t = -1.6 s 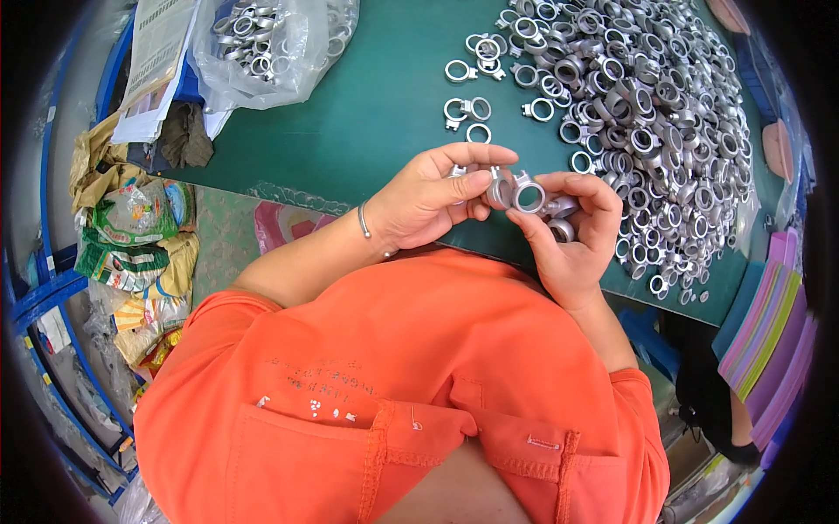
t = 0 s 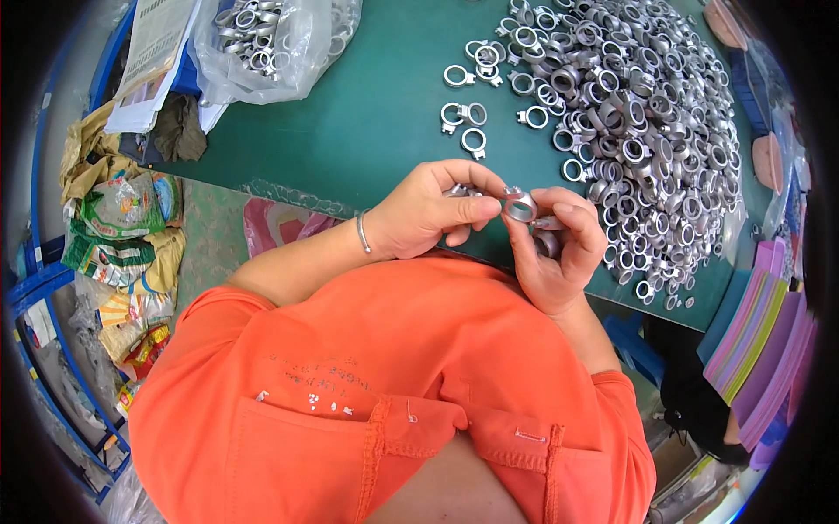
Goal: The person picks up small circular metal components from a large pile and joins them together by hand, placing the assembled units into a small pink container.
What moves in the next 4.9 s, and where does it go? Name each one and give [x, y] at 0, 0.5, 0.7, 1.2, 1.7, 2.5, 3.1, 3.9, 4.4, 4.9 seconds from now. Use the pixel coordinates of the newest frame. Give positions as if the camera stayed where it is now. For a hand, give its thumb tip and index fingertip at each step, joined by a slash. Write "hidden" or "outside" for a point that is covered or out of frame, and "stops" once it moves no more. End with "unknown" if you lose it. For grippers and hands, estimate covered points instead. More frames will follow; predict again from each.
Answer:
silver metal ring with tab: [473, 141] [473, 141] [473, 141] [473, 141] [473, 141] [473, 141] [481, 139] [473, 170] [455, 190] [392, 157]
silver metal ring with tab: [476, 114] [476, 114] [476, 114] [476, 114] [476, 114] [476, 114] [476, 114] [476, 114] [476, 114] [486, 135]
silver metal ring with tab: [519, 206] [515, 207] [512, 210] [448, 99] hidden hidden hidden hidden hidden hidden
silver metal ring with tab: hidden hidden hidden hidden [512, 134] [536, 184] hidden hidden hidden hidden
handful of metal rings: [460, 194] [458, 194] [457, 196] [375, 124] [408, 128] [463, 178] [292, 223] hidden hidden hidden
handful of metal rings: [547, 234] [547, 237] [541, 241] [554, 206] [550, 213] [542, 226] hidden hidden hidden hidden
left hand: [486, 192]/[502, 190] [492, 197]/[501, 202] [494, 196]/[503, 200] [411, 116]/[414, 101] [446, 125]/[449, 106] [499, 179]/[505, 180] [285, 195]/[300, 203] [349, 227]/[352, 222] [444, 212]/[441, 193] [422, 158]/[420, 148]
right hand: [506, 215]/[556, 205] [500, 219]/[555, 203] [497, 222]/[530, 208] [529, 185]/[529, 174] [526, 156]/[523, 144] [563, 177]/[528, 156] [481, 155]/[490, 140] [481, 178]/[481, 152] [475, 169]/[460, 175] [485, 157]/[483, 124]

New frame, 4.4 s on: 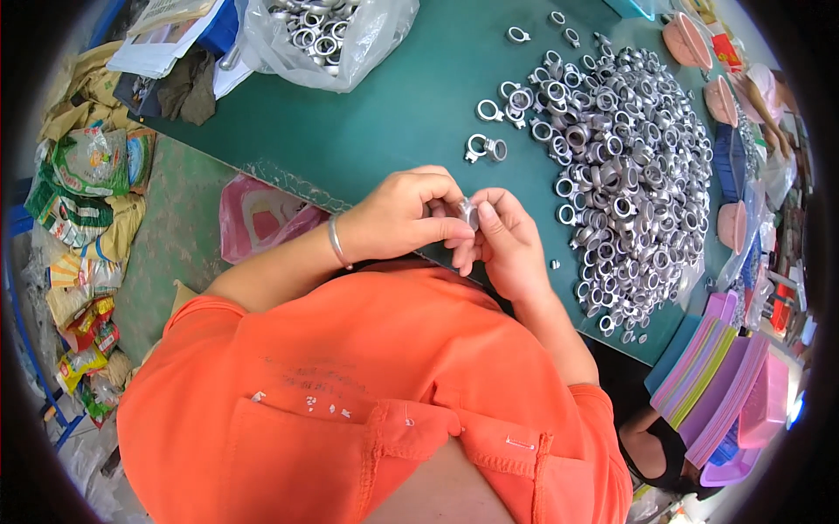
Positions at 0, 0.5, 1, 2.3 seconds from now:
silver metal ring with tab: [468, 215] [416, 171] hidden [440, 151]
silver metal ring with tab: [498, 149] [504, 171] [506, 170] [495, 166]
silver metal ring with tab: [477, 145] [477, 145] [480, 166] [473, 167]
left hand: [456, 233]/[455, 215] [443, 179]/[445, 169] [470, 175]/[468, 165] [464, 161]/[459, 158]
right hand: [491, 200]/[474, 202] [495, 189]/[503, 159] [498, 189]/[515, 178] [482, 190]/[498, 180]

